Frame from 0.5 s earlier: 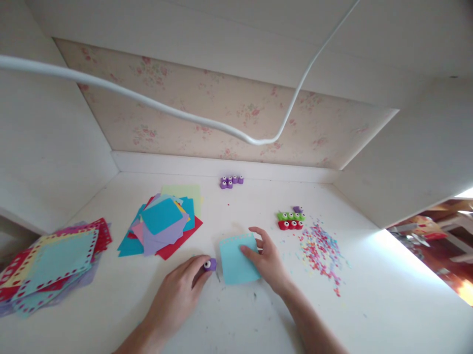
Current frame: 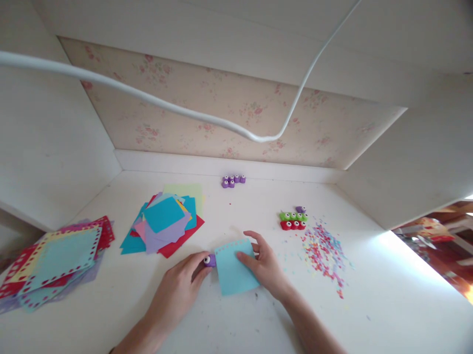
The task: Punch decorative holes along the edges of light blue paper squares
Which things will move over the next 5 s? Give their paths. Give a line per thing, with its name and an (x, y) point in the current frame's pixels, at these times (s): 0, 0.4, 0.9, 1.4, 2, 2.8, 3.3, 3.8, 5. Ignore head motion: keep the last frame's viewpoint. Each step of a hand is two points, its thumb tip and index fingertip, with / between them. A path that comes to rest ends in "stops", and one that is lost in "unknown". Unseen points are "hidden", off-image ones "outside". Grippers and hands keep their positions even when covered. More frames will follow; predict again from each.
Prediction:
light blue paper square: (236, 267) (237, 266) (236, 267) (237, 266) (232, 277) (226, 272) (225, 269) (225, 270) (226, 285)
purple paper punch: (210, 261) (210, 261) (210, 261) (211, 261) (212, 264) (213, 265) (213, 262) (212, 263) (195, 266)
left hand: (207, 266)/(210, 255) (207, 267)/(210, 255) (207, 267)/(212, 256) (208, 266)/(212, 255) (211, 270)/(214, 256) (209, 270)/(212, 261) (207, 267)/(211, 261) (212, 270)/(211, 254) (197, 273)/(197, 259)
right hand: (239, 252)/(244, 234) (239, 252)/(243, 236) (238, 253)/(242, 237) (239, 252)/(244, 237) (235, 262)/(236, 241) (234, 280)/(227, 263) stops

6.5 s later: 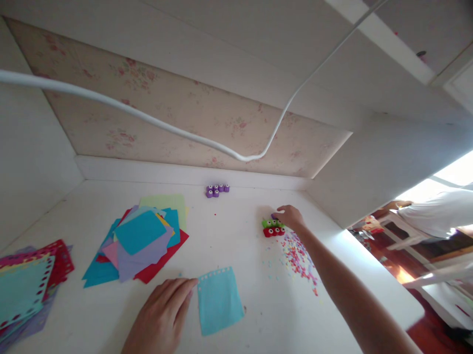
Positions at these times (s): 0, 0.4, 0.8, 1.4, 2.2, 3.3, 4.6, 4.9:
light blue paper square: (220, 301) (220, 301) (220, 301) (220, 301) (225, 287) (225, 288) (215, 294) (215, 294)
purple paper punch: (216, 194) (216, 194) (217, 196) (192, 298) (199, 288) stops
left hand: (189, 299)/(198, 283) (191, 301)/(201, 289) (193, 310)/(207, 303) (188, 303)/(195, 279) (198, 296)/(200, 281) (196, 298)/(198, 282) (196, 299)/(199, 287) (197, 299)/(200, 287)
right hand: (275, 212)/(277, 211) (228, 204)/(226, 199) (214, 197)/(214, 195) (198, 304)/(192, 289) (226, 280)/(222, 259) (224, 276)/(227, 260) (220, 304)/(212, 280) (220, 306)/(213, 279)

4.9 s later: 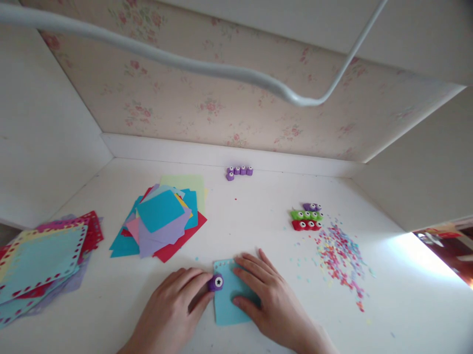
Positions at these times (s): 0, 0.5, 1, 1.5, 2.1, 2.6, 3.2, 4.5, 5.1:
light blue paper square: (232, 292) (233, 291) (232, 292) (233, 295) (234, 302) (237, 303) (237, 303) (237, 303) (237, 295)
purple paper punch: (217, 283) (216, 282) (215, 283) (217, 282) (190, 285) (236, 285) (303, 205) stops
purple paper punch: (230, 177) (230, 177) (230, 177) (230, 177) (230, 177) (230, 177) (230, 177) (224, 221) (211, 280)
left hand: (212, 290)/(216, 277) (212, 290)/(215, 276) (215, 288)/(215, 270) (217, 274)/(215, 283) (189, 292)/(192, 277) (215, 289)/(218, 267) (198, 285)/(211, 273) (194, 277)/(200, 262) (207, 288)/(216, 271)
right hand: (237, 302)/(230, 271) (237, 302)/(232, 271) (237, 302)/(231, 271) (236, 306)/(232, 274) (237, 307)/(233, 276) (240, 290)/(233, 277) (304, 204)/(303, 202) (222, 221)/(225, 209) (240, 294)/(239, 254)

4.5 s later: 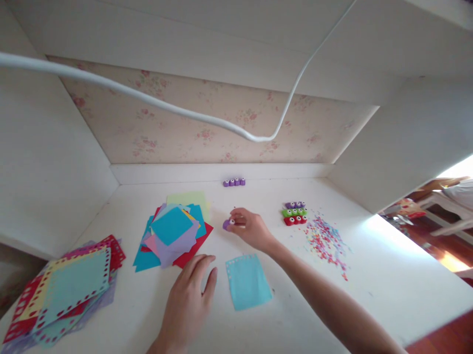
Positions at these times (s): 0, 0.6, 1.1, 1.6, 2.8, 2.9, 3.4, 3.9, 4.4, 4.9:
light blue paper square: (248, 282) (249, 282) (254, 274) (254, 275) (253, 278) (253, 278) (249, 282) (246, 281) (247, 280) (248, 285)
purple paper punch: (229, 225) (227, 275) (230, 272) (228, 271) (230, 271) (231, 271) (234, 276) (234, 277) (234, 275) (235, 280)
left hand: (214, 270)/(216, 258) (224, 280)/(229, 265) (227, 277)/(227, 266) (223, 277)/(224, 265) (226, 277)/(225, 264) (227, 278)/(228, 266) (231, 284)/(234, 271) (229, 285)/(233, 273) (235, 275)/(233, 274) (234, 274)/(231, 281)
right hand: (228, 225)/(229, 215) (251, 280)/(246, 249) (257, 262)/(256, 249) (256, 265)/(255, 250) (255, 267)/(254, 253) (254, 267)/(253, 253) (254, 282)/(247, 266) (253, 282)/(244, 270) (253, 281)/(245, 268) (253, 286)/(246, 273)

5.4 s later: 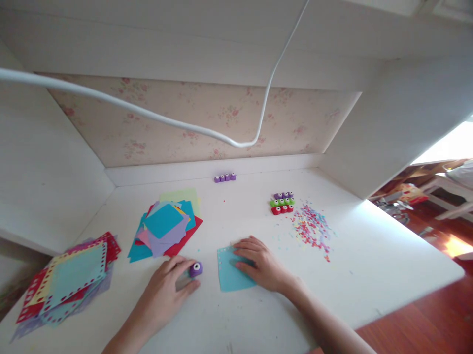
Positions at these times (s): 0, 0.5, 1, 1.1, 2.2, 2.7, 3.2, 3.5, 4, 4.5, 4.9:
light blue paper square: (233, 269) (234, 268) (234, 268) (234, 268) (234, 268) (234, 268) (232, 269) (237, 266) (241, 263) stops
purple paper punch: (196, 269) (226, 263) (273, 194) stops
purple paper punch: (233, 177) (233, 177) (233, 177) (233, 177) (231, 176) (220, 212) (213, 265) (215, 263) stops
left hand: (197, 275)/(198, 264) (221, 267)/(220, 254) (211, 267)/(214, 259) (211, 267)/(215, 261) (200, 279)/(215, 279) (200, 261)/(207, 251) (214, 269)/(218, 259) (215, 267)/(218, 258) stops
right hand: (237, 266)/(231, 256) (229, 266)/(221, 262) (273, 190)/(273, 191) (273, 191)/(272, 192) (227, 179)/(229, 176) (221, 215)/(222, 202) (228, 269)/(222, 242) (239, 263)/(233, 251) (239, 261)/(238, 239) stops

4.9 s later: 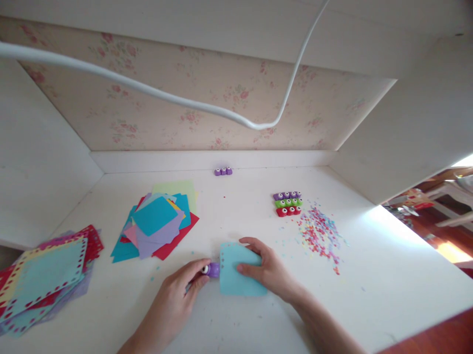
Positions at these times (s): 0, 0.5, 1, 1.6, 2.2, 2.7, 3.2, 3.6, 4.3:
light blue paper square: (241, 269) (240, 270) (239, 270) (239, 274) (240, 272) (239, 273) (240, 273) (240, 273) (235, 278)
left hand: (206, 276)/(211, 262) (209, 281)/(213, 270) (197, 283)/(220, 274) (204, 276)/(210, 261) (209, 281)/(212, 268) (209, 281)/(213, 268) (209, 280)/(213, 268) (211, 281)/(214, 268) (214, 285)/(217, 268)

